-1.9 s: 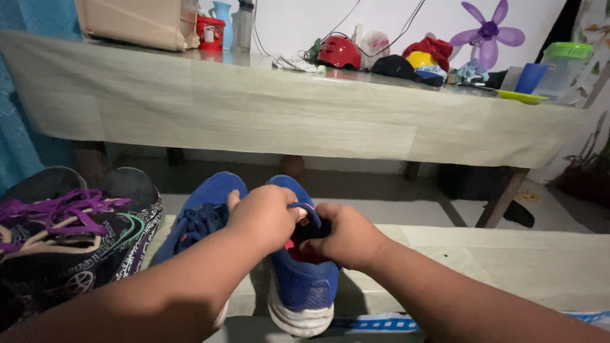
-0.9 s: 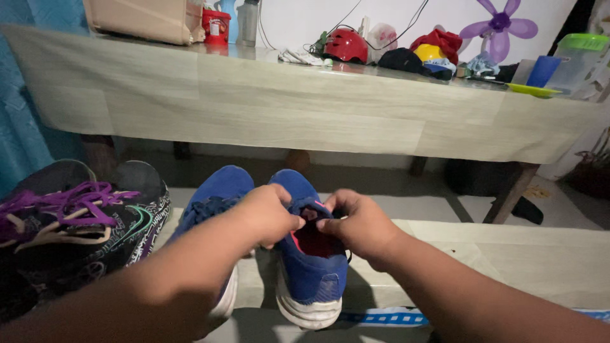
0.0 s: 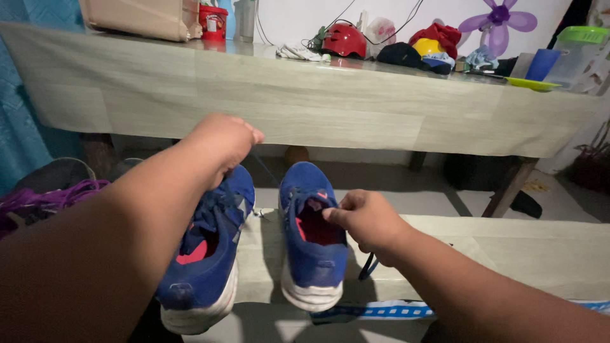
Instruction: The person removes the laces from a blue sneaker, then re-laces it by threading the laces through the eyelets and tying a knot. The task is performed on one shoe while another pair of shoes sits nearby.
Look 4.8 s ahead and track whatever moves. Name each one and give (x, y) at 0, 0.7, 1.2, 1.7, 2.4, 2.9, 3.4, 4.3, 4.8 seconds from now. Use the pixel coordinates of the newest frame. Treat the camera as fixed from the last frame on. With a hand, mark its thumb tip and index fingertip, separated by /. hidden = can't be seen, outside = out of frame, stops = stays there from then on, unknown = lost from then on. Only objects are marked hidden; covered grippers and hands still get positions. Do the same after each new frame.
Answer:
navy blue shoelace: (299, 195) (307, 198) (314, 176) (311, 146) (308, 152) (319, 196) (329, 204) (308, 203) (306, 204)
left hand: (260, 142)/(257, 148) (258, 121)/(256, 139) (313, 107)/(321, 125) (318, 106)/(323, 125) (298, 111)/(296, 125) (289, 164)/(284, 167) (299, 214)/(298, 202) (303, 186)/(303, 177) (266, 164)/(259, 158)
right hand: (328, 213)/(338, 221) (368, 148)/(366, 162) (348, 104)/(339, 113) (334, 102)/(330, 114) (325, 161)/(325, 163) (373, 154)/(373, 147) (346, 196)/(348, 191) (325, 223)/(334, 212) (323, 226)/(335, 225)

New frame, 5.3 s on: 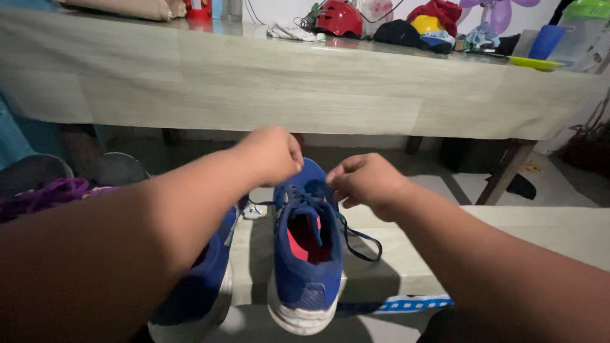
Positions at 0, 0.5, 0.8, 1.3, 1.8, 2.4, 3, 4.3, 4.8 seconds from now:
left hand: (294, 170)/(295, 167) (302, 200)/(306, 198) (303, 204)/(306, 202) (304, 201)/(307, 202) (300, 207)/(306, 205) (297, 203)/(307, 195) (200, 124)/(202, 122) (208, 107)/(210, 103) (295, 193)/(296, 188)
right hand: (331, 180)/(330, 184) (317, 202)/(314, 200) (319, 207)/(315, 206) (320, 203)/(316, 205) (320, 206)/(316, 205) (319, 205)/(311, 202) (315, 206)/(311, 208) (314, 209)/(312, 210) (319, 204)/(314, 203)

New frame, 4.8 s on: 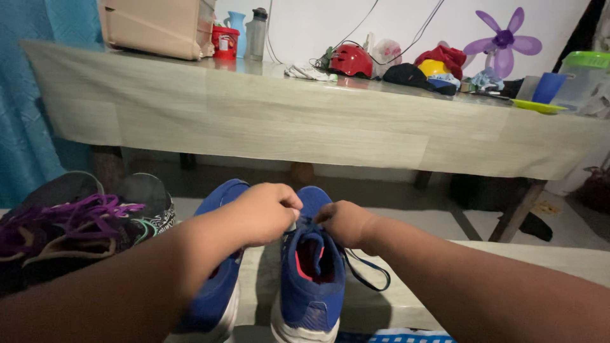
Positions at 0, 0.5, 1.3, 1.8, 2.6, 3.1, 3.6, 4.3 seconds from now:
navy blue shoelace: (310, 227) (321, 232) (322, 229) (317, 231) (312, 229) (312, 231) (309, 228) (311, 223)
left hand: (297, 215)/(298, 211) (314, 232)/(320, 226) (304, 238)/(317, 214) (316, 221)/(311, 224) (302, 219)/(307, 219) (303, 225)/(304, 226) (298, 222)/(306, 220) (300, 253)/(311, 214)
right hand: (321, 227)/(316, 226) (325, 230)/(316, 225) (323, 221)/(318, 226) (319, 221)/(318, 226) (330, 215)/(330, 215) (323, 231)/(322, 226) (317, 229)/(308, 229) (330, 229)/(323, 226)

